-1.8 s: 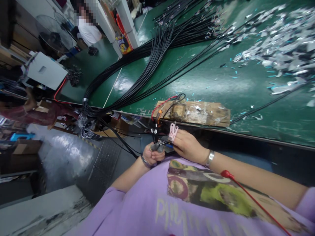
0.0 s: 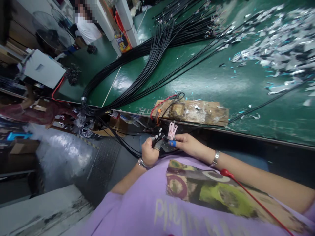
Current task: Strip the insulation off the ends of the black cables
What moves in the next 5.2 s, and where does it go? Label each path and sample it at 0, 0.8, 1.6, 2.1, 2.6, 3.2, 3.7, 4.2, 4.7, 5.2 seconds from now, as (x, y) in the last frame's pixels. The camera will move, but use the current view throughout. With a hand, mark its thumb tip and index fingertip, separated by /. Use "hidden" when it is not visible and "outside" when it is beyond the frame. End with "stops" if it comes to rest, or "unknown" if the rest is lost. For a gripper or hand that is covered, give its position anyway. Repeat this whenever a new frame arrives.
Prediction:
small dark cutting tool: (167, 140) (169, 141) (173, 139) (170, 141) (177, 134) (165, 140) (167, 139) (167, 139) (173, 137) (169, 141)
left hand: (161, 142)/(157, 141) (162, 145)/(157, 147) (164, 143)/(158, 148) (166, 144)/(162, 149) (170, 150)/(165, 153) (164, 144)/(160, 147) (166, 144)/(163, 146) (163, 147)/(168, 154) (165, 145)/(159, 151) (166, 146)/(163, 149)
right hand: (166, 144)/(172, 148) (169, 143)/(164, 138) (171, 142)/(170, 136) (170, 144)/(168, 139) (172, 138)/(174, 139) (162, 140)/(166, 143) (164, 140)/(168, 141) (164, 142)/(169, 144) (167, 139)/(169, 139) (167, 143)/(166, 142)

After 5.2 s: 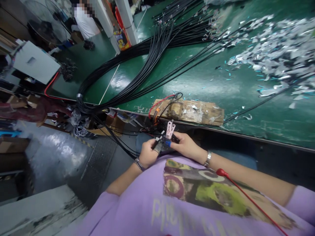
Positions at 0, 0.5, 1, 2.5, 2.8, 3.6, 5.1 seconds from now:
bunch of black cables with white tips: (156, 143) (150, 139) (152, 141) (149, 141) (154, 146) (156, 144) (132, 130)
left hand: (163, 145)/(160, 148) (159, 139)/(156, 142) (161, 142)/(157, 144) (157, 142)/(154, 144) (163, 146)/(160, 149) (163, 145)/(161, 146) (140, 131)/(138, 134)

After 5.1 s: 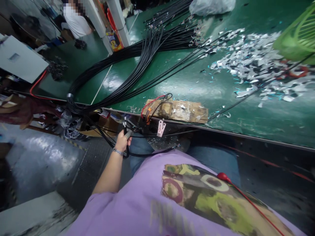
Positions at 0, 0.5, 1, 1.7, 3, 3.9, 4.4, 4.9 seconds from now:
bunch of black cables with white tips: (125, 130) (129, 136) (136, 143) (156, 148) (160, 141) (155, 142) (150, 146) (150, 146)
small dark cutting tool: hidden hidden (232, 152) (171, 143) (173, 138) (168, 141) (167, 138) (160, 141)
left hand: (133, 130)/(132, 134) (130, 140)/(131, 139) (146, 147)/(146, 151) (168, 154)/(165, 153) (169, 144)/(165, 145) (163, 145)/(161, 153) (158, 145)/(154, 150) (159, 148)/(156, 151)

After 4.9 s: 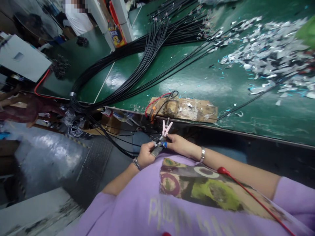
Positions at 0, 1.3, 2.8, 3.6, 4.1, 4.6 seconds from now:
bunch of black cables with white tips: (154, 146) (154, 143) (152, 143) (153, 139) (150, 142) (152, 142)
right hand: (158, 145)/(162, 144) (167, 143)/(166, 141) (167, 137)/(173, 138) (161, 140)/(168, 141) (162, 139)/(166, 139) (161, 142)/(165, 142)

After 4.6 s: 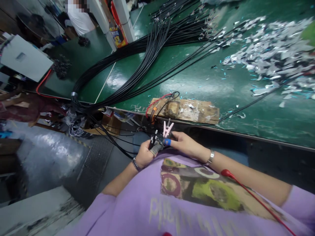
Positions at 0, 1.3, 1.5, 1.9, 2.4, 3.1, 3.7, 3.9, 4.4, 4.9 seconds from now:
small dark cutting tool: (166, 139) (164, 140) (165, 141) (166, 142) (165, 146) (159, 150) (166, 144) (165, 144) (166, 140) (166, 141)
left hand: (164, 145)/(158, 150) (165, 147)/(162, 148) (166, 147)/(160, 150) (161, 146)/(158, 151) (164, 150)/(163, 152) (156, 152)/(155, 155) (164, 150)/(157, 154) (169, 151)/(164, 150) stops
right hand: (161, 142)/(166, 142) (160, 144)/(162, 144) (160, 146)/(161, 147) (172, 145)/(170, 147) (172, 149)/(172, 154) (167, 153)/(167, 153) (171, 148)/(169, 149) (170, 147)/(168, 148) (163, 143)/(168, 145) (161, 145)/(166, 146)

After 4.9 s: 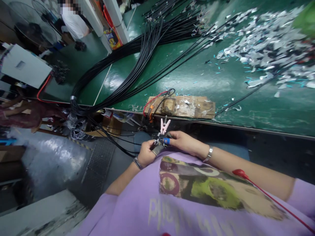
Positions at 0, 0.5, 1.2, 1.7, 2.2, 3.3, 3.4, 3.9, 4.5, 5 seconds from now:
bunch of black cables with white tips: (154, 145) (155, 142) (149, 138) (149, 138) (149, 141) (150, 141) (150, 141) (142, 137) (147, 138) (148, 138)
small dark cutting tool: (165, 138) (165, 139) (163, 137) (162, 137) (163, 137) (164, 137) (163, 138) (168, 135) (168, 131) (164, 137)
left hand: (167, 148)/(164, 148) (163, 144)/(162, 145) (158, 140)/(155, 148) (155, 143)/(158, 149) (160, 141)/(155, 146) (160, 141)/(156, 149) (160, 142)/(156, 148) (153, 137)/(151, 146) (160, 140)/(155, 151) (161, 139)/(156, 150)
right hand: (160, 143)/(166, 143) (166, 142)/(167, 142) (160, 138)/(163, 141) (158, 140)/(157, 140) (159, 140)/(157, 140) (159, 142)/(165, 143) (159, 143)/(164, 143) (166, 136)/(172, 139) (161, 132)/(165, 135) (161, 138)/(161, 131)

